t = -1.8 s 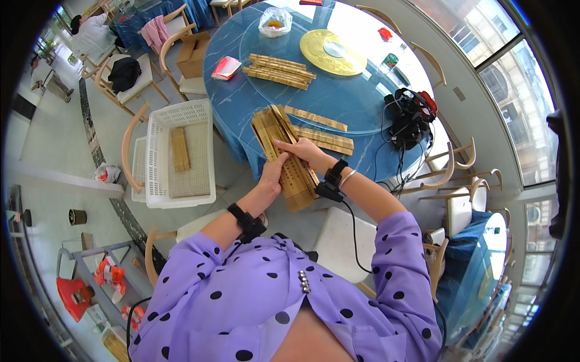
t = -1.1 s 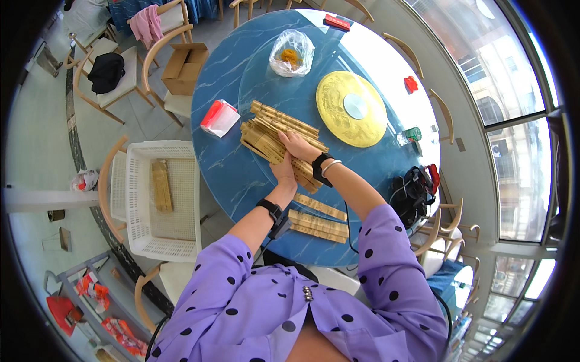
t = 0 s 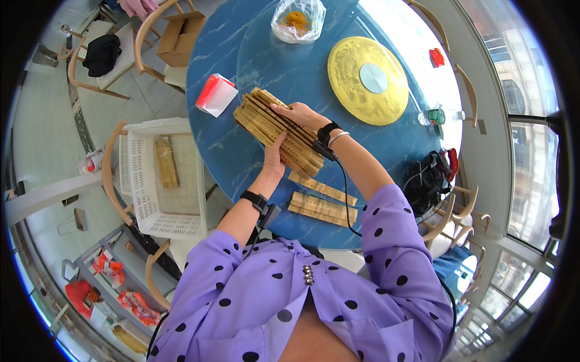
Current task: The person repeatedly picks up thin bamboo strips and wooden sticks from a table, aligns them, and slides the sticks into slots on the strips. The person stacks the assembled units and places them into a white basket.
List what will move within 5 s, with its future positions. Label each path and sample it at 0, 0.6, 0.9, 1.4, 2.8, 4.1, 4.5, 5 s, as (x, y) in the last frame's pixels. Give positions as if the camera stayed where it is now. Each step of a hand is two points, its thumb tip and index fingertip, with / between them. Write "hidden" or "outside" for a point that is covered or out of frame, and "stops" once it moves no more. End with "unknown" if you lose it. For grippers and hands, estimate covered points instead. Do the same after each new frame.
bundle of perforated bamboo strips: (277, 134) (289, 156) (312, 185) (345, 322) outside outside outside outside
left hand: (284, 132)/(283, 130) (295, 157)/(294, 150) (321, 188)/(319, 180) (345, 329)/(347, 320) outside outside outside outside
right hand: (272, 107)/(286, 120) (304, 128)/(291, 142) (349, 173)/(318, 167) (363, 332)/(353, 311) outside outside outside outside

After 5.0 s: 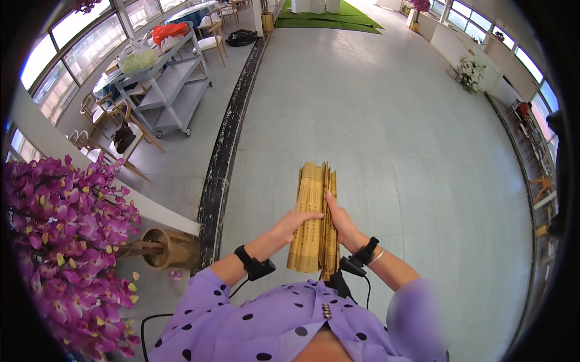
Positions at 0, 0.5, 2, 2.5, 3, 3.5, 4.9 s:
bundle of perforated bamboo strips: (314, 218) (281, 99) (231, 13) (203, 9) (174, 18) (155, 28) (137, 42)
left hand: (321, 215)/(322, 211) (283, 94)/(284, 97) (231, 10)/(232, 12) (203, 6)/(203, 9) (173, 17)/(173, 20) unknown
right hand: (329, 192)/(314, 204) (282, 80)/(275, 97) (231, 8)/(229, 14) (201, 5)/(199, 11) (169, 17)/(169, 22) (148, 28)/(150, 33) (133, 42)/(136, 45)

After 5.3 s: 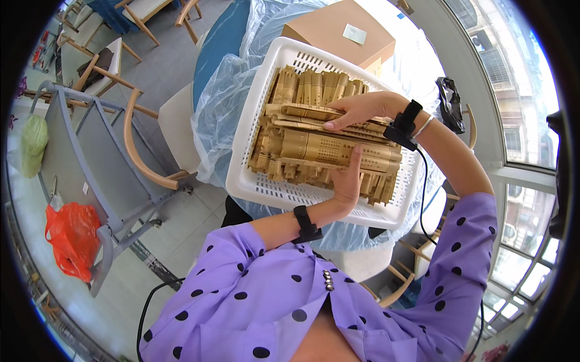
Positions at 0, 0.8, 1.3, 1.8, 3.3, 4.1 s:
bundle of perforated bamboo strips: (333, 141) (293, 128) (309, 127) (296, 117) (289, 115) (289, 115)
left hand: (359, 145)/(343, 141) (324, 110)/(337, 109) (331, 156)/(328, 135) (288, 124)/(289, 97) (244, 149)/(231, 135) (262, 159)/(250, 131)
right hand: (323, 128)/(328, 120) (285, 150)/(272, 139) (317, 113)/(313, 91) (395, 192)/(409, 184) (384, 192)/(401, 182) (292, 147)/(314, 121)

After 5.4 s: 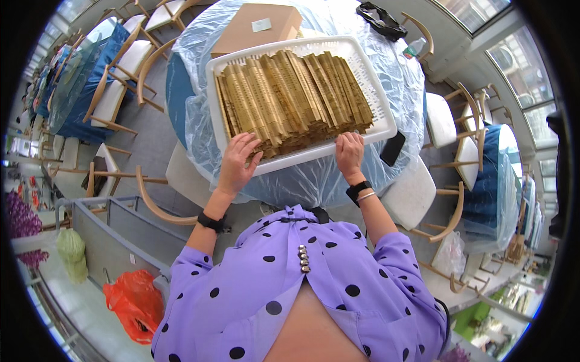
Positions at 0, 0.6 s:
left hand: (260, 154)/(259, 141) (242, 224)/(235, 216)

